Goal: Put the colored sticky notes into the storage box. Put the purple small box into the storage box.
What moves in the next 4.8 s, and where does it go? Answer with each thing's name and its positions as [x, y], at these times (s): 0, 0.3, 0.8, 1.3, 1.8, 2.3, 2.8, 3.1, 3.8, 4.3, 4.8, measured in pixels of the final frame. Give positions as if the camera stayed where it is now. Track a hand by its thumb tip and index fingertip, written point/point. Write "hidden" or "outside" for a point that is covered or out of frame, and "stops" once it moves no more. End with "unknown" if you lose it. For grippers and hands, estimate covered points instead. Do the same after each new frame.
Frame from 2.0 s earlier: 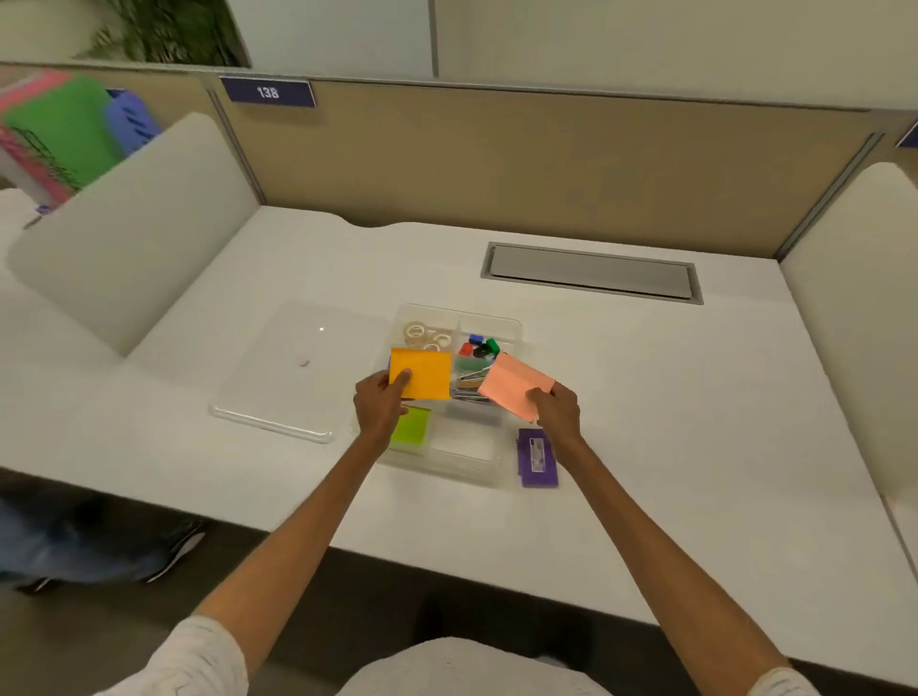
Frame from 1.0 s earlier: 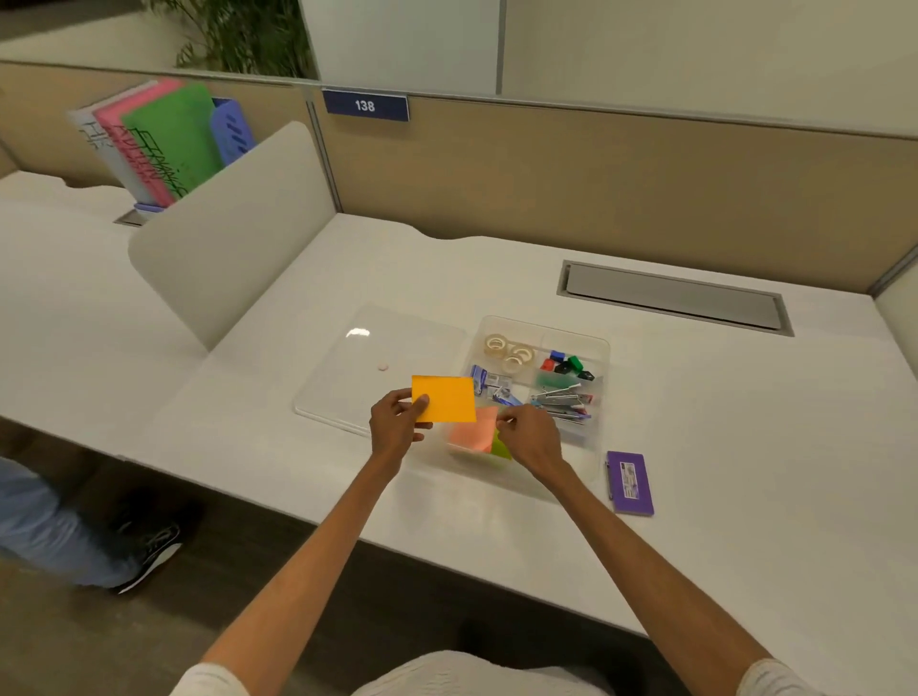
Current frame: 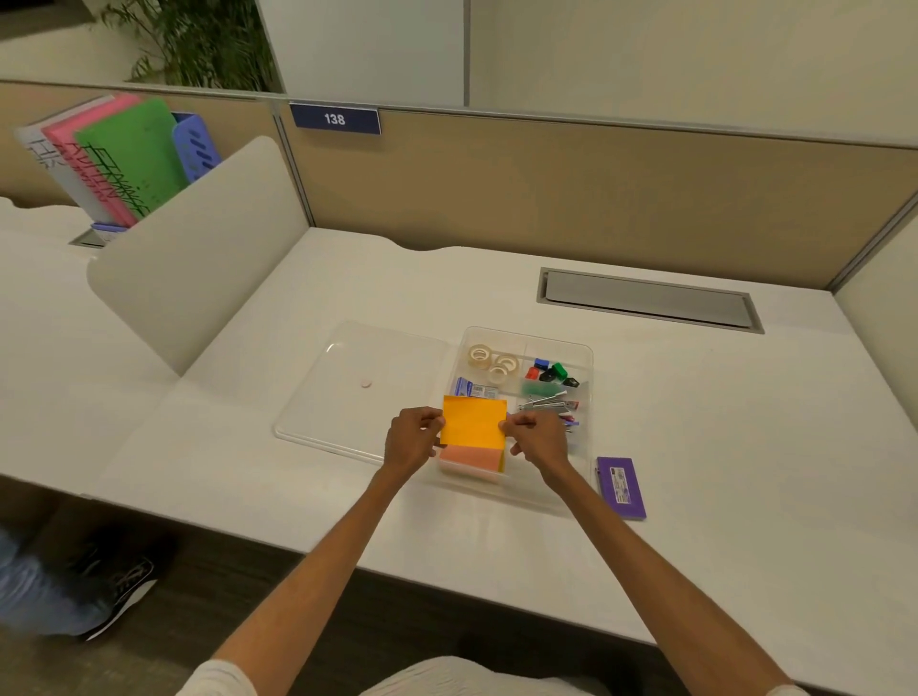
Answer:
orange sticky note pad: [473, 422] [474, 429] [473, 447] stops
small purple box: [620, 487] [620, 487] [620, 487] [620, 487] [628, 486] [672, 508] [674, 502] [657, 473] [561, 434] [552, 455] [545, 463]
left hand: [440, 418]/[440, 416] [443, 422]/[438, 411] [448, 433]/[426, 414] [498, 428]/[489, 414] [616, 476]/[623, 448] [638, 518]/[668, 474] [653, 505]/[667, 458] [635, 483]/[651, 438] [553, 459]/[545, 409] [544, 474]/[540, 426] [544, 466]/[539, 427]
right hand: [504, 426]/[500, 428] [500, 432]/[499, 434] [498, 444]/[502, 446] [581, 441]/[581, 441] [617, 507]/[656, 497] [669, 530]/[697, 504] [681, 526]/[694, 490] [669, 502]/[682, 466] [571, 460]/[585, 417] [558, 478]/[578, 438] [561, 464]/[573, 437]

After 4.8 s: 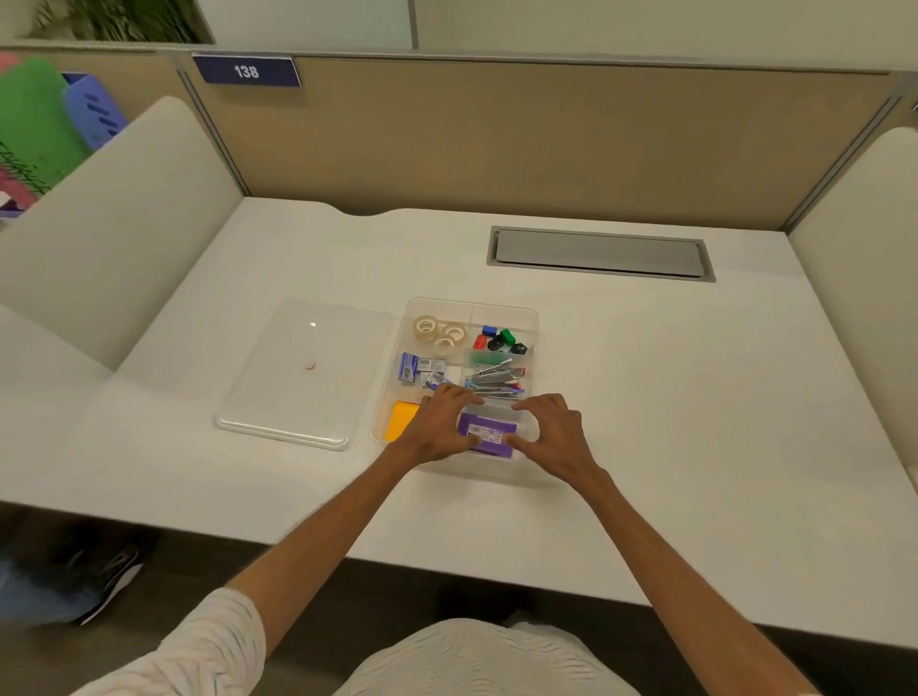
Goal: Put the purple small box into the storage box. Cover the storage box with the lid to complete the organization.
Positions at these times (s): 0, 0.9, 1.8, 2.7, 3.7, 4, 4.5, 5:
clear plastic lid: [308, 370] [308, 370] [308, 371] [304, 358] [355, 278] [379, 324] [449, 347] [467, 369]
left hand: [485, 439]/[481, 399] [360, 366]/[366, 345] [290, 382]/[238, 366] [259, 354]/[236, 338] [322, 301]/[330, 293] [340, 346]/[332, 367] [369, 366]/[370, 355] [382, 381]/[383, 362]
right hand: [501, 436]/[515, 406] [408, 359]/[412, 345] [317, 387]/[345, 354] [305, 363]/[348, 338] [331, 281]/[349, 281] [398, 281]/[396, 281] [510, 361]/[522, 355] [534, 395]/[541, 388]

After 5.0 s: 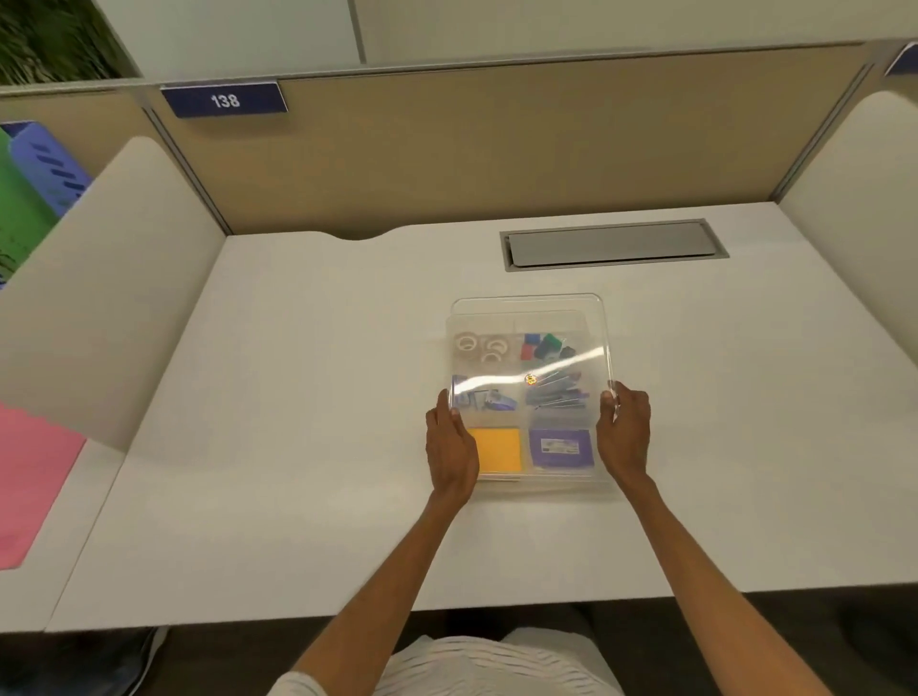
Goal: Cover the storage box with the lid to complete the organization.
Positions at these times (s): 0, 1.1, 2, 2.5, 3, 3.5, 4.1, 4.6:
left hand: [451, 410]/[444, 390] [450, 412]/[446, 427] [454, 367]/[451, 389] [455, 337]/[444, 361] [455, 316]/[451, 337] [461, 308]/[451, 316] [463, 303]/[455, 332] [465, 304]/[443, 320]
right hand: [610, 397]/[611, 388] [610, 401]/[602, 433] [594, 362]/[580, 381] [586, 325]/[589, 362] [578, 314]/[582, 338] [571, 305]/[577, 321] [564, 301]/[573, 326] [562, 301]/[568, 325]

